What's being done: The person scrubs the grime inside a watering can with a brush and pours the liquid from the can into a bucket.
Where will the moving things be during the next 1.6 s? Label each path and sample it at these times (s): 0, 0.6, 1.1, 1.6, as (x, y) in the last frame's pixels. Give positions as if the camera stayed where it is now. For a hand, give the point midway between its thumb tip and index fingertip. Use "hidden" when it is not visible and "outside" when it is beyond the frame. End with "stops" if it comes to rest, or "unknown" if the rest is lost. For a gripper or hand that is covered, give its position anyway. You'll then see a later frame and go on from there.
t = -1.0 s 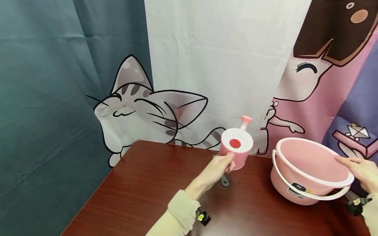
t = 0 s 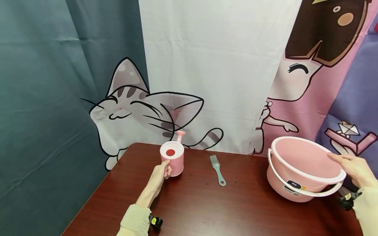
pink watering can: (172, 159) (165, 162) stops
left hand: (169, 169) (160, 170) stops
right hand: (335, 158) (335, 160) (337, 160) (349, 156)

